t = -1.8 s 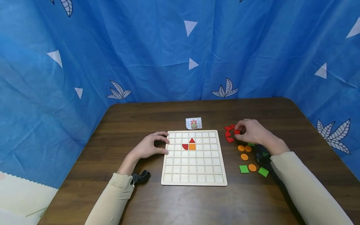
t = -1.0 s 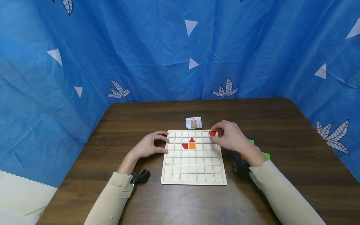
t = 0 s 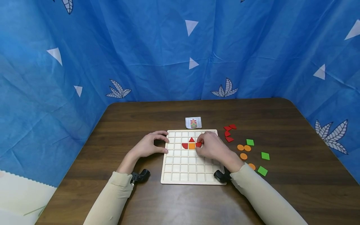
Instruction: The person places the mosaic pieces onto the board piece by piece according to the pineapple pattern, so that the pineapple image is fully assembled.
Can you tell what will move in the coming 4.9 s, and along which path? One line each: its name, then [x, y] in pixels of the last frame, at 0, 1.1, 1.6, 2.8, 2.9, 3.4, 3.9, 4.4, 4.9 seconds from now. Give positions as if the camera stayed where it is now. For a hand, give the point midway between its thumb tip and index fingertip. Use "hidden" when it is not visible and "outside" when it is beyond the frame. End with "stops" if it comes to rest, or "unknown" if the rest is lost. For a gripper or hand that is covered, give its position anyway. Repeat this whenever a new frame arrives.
right hand: [197, 148] [202, 146] [222, 146] [234, 126] [234, 126] [235, 129] [237, 129] [233, 128] [233, 129]

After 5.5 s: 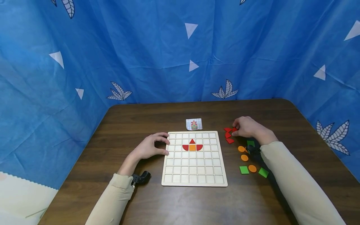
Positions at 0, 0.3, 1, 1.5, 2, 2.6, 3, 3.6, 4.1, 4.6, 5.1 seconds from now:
red quarter-circle piece: [234, 129] [233, 130] [235, 130] [224, 130] [205, 140] [191, 148] [188, 151] [187, 153] stops
right hand: [234, 131] [234, 131] [235, 132] [224, 132] [203, 143] [187, 151] [185, 153] [184, 157] stops

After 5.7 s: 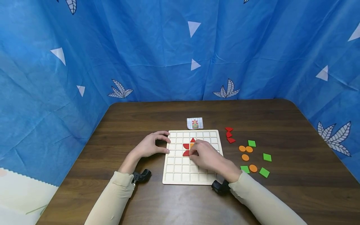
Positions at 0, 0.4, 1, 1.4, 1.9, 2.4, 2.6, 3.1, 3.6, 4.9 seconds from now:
orange circle piece: [253, 168] [253, 168] [253, 168] [253, 168] [253, 168] [253, 169] [252, 168] [252, 167] [252, 168] [207, 145]
right hand: [190, 158] [197, 159] [229, 162] [245, 164] [252, 171] [253, 174] [253, 173] [251, 171] [251, 172] [207, 148]

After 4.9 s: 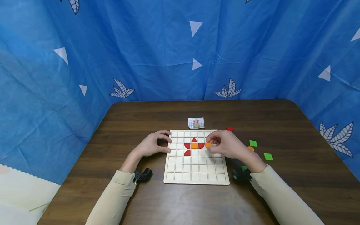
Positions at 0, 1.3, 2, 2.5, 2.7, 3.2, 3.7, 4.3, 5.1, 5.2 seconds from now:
orange circle piece: [208, 144] [195, 152] stops
right hand: [208, 148] [194, 155] [198, 150] [217, 136] [223, 135] [231, 140] [231, 143] [228, 144] [226, 146] [226, 146]

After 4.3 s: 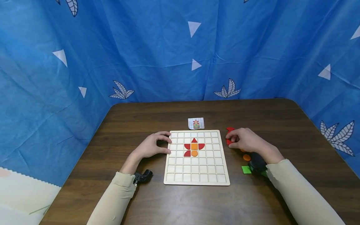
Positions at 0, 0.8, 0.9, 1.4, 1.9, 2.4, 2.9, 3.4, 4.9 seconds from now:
red quarter-circle piece: [229, 142] [228, 143] [228, 143] [228, 142] [225, 138] [213, 144] [203, 149] [203, 152] [202, 153]
right hand: [228, 144] [226, 147] [226, 147] [227, 145] [223, 142] [210, 147] [201, 153] [200, 155] [214, 154]

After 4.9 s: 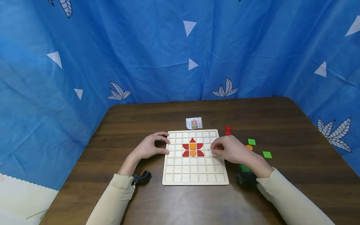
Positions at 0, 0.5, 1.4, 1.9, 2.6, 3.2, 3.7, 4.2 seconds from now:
right hand: [212, 154] [230, 151] [249, 148] [250, 150] [248, 153] stops

